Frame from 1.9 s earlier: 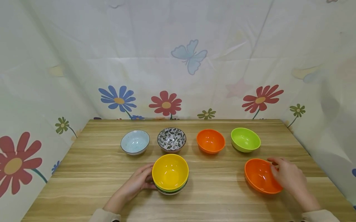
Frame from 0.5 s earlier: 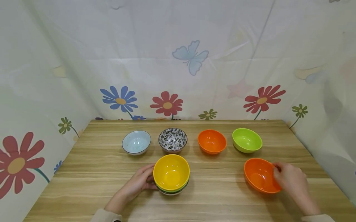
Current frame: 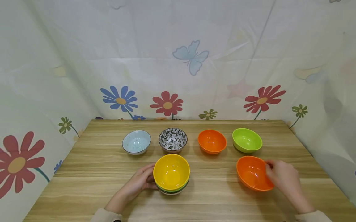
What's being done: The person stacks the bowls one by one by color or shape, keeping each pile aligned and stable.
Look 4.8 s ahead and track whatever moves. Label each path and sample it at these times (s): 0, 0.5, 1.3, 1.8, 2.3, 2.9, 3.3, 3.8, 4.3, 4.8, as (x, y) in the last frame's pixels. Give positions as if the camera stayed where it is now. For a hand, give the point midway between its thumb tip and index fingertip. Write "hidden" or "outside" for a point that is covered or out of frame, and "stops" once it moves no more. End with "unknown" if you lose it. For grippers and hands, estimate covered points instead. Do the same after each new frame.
orange plastic bowl: (255, 173) (248, 173) (230, 170) (221, 165) (213, 159) (202, 154) (194, 153) (185, 156) (179, 160) (175, 164)
right hand: (266, 163) (258, 162) (240, 157) (231, 152) (223, 146) (213, 140) (204, 138) (195, 140) (189, 143) (185, 147)

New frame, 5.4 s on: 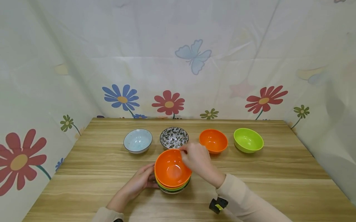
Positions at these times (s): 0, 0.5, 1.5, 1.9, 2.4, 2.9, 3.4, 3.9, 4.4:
right hand: (183, 150) (182, 150) (182, 152) (183, 152) (181, 152) (182, 147) (186, 149) (190, 149) (190, 154)

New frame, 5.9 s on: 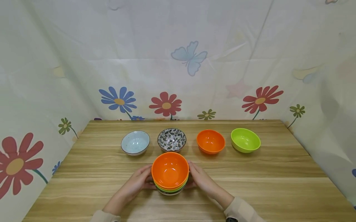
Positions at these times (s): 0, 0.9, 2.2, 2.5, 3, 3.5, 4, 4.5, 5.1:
left hand: (160, 164) (140, 160) (124, 142) (127, 141) stops

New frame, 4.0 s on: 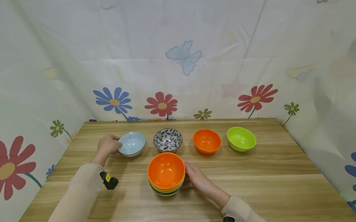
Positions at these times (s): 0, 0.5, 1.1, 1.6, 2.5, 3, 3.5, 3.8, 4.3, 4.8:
light blue ceramic bowl: (132, 144) (132, 144) (132, 144) (131, 146) (132, 150) (132, 150) (133, 150) (138, 150) (150, 153) (159, 159)
left hand: (125, 142) (125, 143) (124, 143) (123, 142) (126, 141) (126, 140) (129, 138) (134, 137) (146, 138) (155, 143)

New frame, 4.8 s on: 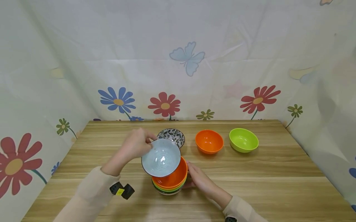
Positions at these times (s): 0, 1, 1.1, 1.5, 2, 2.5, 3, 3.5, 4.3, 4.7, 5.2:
light blue ceramic bowl: (161, 158) (167, 165) (168, 165) (168, 167) stops
left hand: (158, 142) (165, 149) (165, 150) (166, 151) (167, 151) (168, 150) (167, 152) (168, 152) (167, 144) (167, 139) (165, 135)

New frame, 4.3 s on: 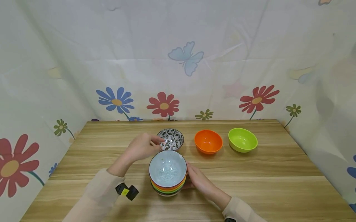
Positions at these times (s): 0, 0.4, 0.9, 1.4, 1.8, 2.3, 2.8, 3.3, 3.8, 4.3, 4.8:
left hand: (166, 145) (166, 140) (164, 135) (159, 132) (159, 134) (160, 135) stops

